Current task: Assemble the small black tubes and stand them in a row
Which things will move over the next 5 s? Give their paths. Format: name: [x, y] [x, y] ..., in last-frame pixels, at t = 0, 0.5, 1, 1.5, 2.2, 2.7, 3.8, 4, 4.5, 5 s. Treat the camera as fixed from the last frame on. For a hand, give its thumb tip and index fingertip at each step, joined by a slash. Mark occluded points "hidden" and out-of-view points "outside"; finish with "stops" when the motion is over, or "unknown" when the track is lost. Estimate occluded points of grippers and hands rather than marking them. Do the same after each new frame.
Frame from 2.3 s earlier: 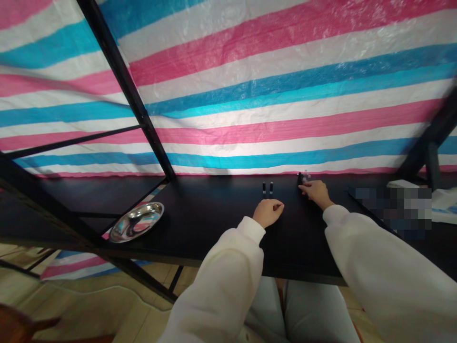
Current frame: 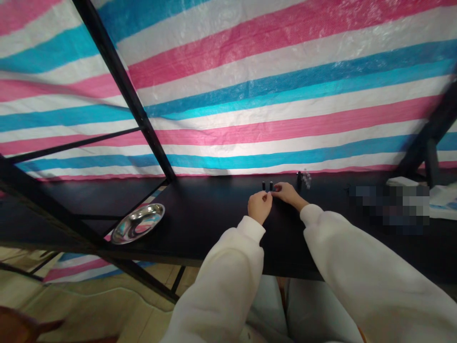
small black tube with clear cap: [271, 188] [277, 182] [284, 183] [280, 186] [276, 188] [279, 188] [285, 192] [285, 192] [285, 192] [288, 190]
left hand: [269, 193]/[269, 204] [276, 191]/[274, 190] [288, 185]/[287, 183] [281, 183]/[279, 191] [276, 184]/[275, 188] [283, 187]/[279, 191] [290, 193]/[291, 195] [289, 194]/[291, 196] [290, 195]/[291, 195] [290, 197]/[290, 192]
right hand: [270, 194]/[273, 190] [276, 188]/[277, 189] [287, 189]/[287, 189] [288, 188]/[287, 190] [284, 192]/[283, 192] [291, 185]/[290, 186] [287, 191]/[286, 191] [287, 191]/[285, 191] [286, 192]/[286, 192] [289, 189]/[292, 193]

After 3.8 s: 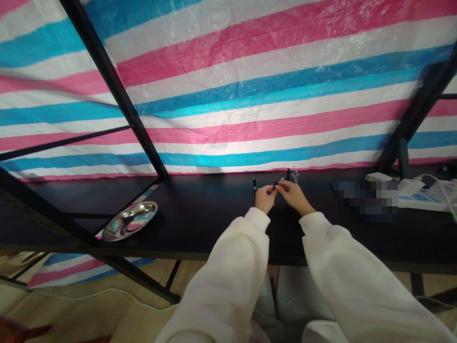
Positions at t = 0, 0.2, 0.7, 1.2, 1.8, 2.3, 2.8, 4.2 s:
small black tube with clear cap: [273, 188] [273, 188] [273, 188] [276, 186] [291, 175] [289, 181] [287, 183] [288, 179]
right hand: [276, 187]/[275, 187] [276, 187]/[274, 187] [275, 189]/[275, 188] [277, 185]/[280, 189] [293, 178]/[297, 182] [291, 186]/[292, 188] [288, 186]/[289, 189] [295, 189]/[298, 188]

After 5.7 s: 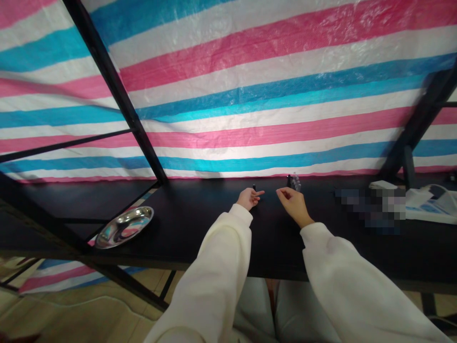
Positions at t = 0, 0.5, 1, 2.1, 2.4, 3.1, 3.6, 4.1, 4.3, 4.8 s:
small black tube with clear cap: [254, 189] [253, 185] [264, 193] [261, 194] [262, 194] [264, 195] [266, 195] [264, 197] [263, 198] [266, 196]
left hand: [258, 194]/[257, 191] [259, 185]/[260, 188] [272, 194]/[274, 195] [269, 192]/[268, 197] [270, 194]/[268, 196] [270, 194]/[269, 195] [268, 191]/[265, 197] [268, 190]/[265, 199] [266, 190]/[262, 201] [267, 190]/[265, 199]
right hand: [278, 191]/[277, 194] [276, 193]/[276, 195] [270, 197]/[274, 206] [269, 197]/[274, 205] [270, 198]/[273, 201] [272, 196]/[273, 200] [272, 194]/[274, 201] [272, 195]/[276, 203] [272, 195]/[275, 204] [271, 197]/[271, 197]

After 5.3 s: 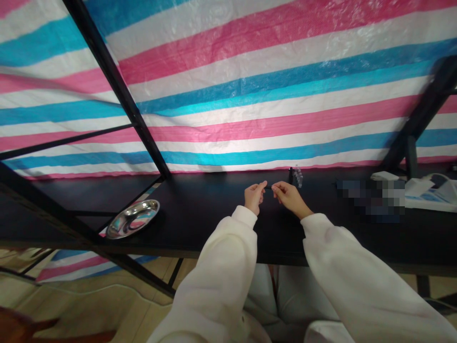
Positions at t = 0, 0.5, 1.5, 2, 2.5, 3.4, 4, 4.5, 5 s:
small black tube with clear cap: [266, 188] [266, 188] [265, 187] [264, 188] [264, 188] [271, 190] [292, 178] [291, 184] [290, 183]
left hand: [267, 182]/[262, 192] [265, 182]/[262, 192] [262, 181]/[260, 190] [264, 181]/[261, 188] [264, 182]/[261, 185] [275, 192]/[277, 192] [268, 189]/[270, 189] stops
right hand: [272, 188]/[272, 191] [271, 189]/[272, 192] [270, 191]/[271, 191] [271, 191]/[272, 192] [270, 193]/[271, 196] [273, 190]/[274, 189] [290, 180]/[293, 184] [291, 185]/[293, 186] [289, 185]/[291, 185]

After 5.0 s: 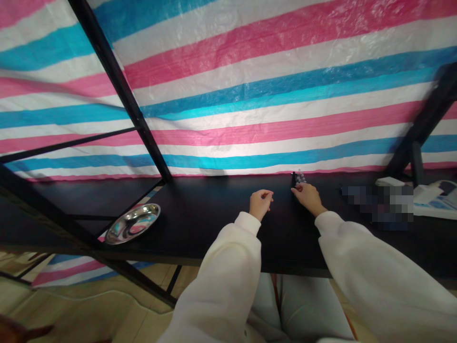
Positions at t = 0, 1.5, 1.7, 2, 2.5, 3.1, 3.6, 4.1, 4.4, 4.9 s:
left hand: [271, 194]/[274, 194] [271, 194]/[273, 195] [271, 194]/[273, 195] [271, 194]/[273, 195] [271, 195]/[274, 196] [258, 185]/[262, 193] [257, 186]/[260, 196] stops
right hand: [293, 189]/[295, 190] [296, 196]/[299, 198] [303, 200]/[305, 201] [311, 200]/[311, 200] [303, 195]/[305, 196] [304, 178]/[306, 183] [275, 193]/[276, 197] stops

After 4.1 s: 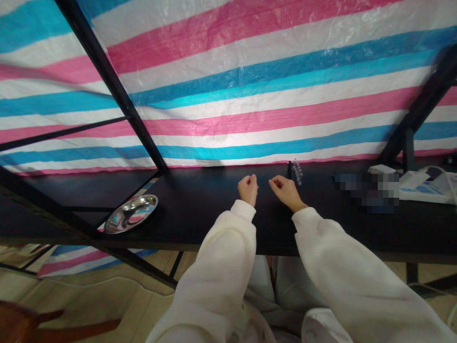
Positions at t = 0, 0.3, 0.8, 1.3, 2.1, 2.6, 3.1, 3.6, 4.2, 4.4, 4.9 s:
left hand: [254, 176]/[256, 186] [254, 175]/[256, 186] [254, 175]/[256, 186] [254, 176]/[256, 187] [254, 176]/[256, 186] [256, 176]/[258, 187] [257, 176]/[258, 187] [258, 177]/[258, 188] [286, 184]/[282, 178] [288, 187]/[283, 181] [291, 185]/[285, 183]
right hand: [270, 182]/[272, 186] [270, 182]/[271, 187] [270, 183]/[271, 187] [270, 182]/[271, 187] [270, 183]/[271, 187] [269, 183]/[270, 188] [321, 176]/[323, 179] [325, 176]/[328, 180] [296, 180]/[301, 182] stops

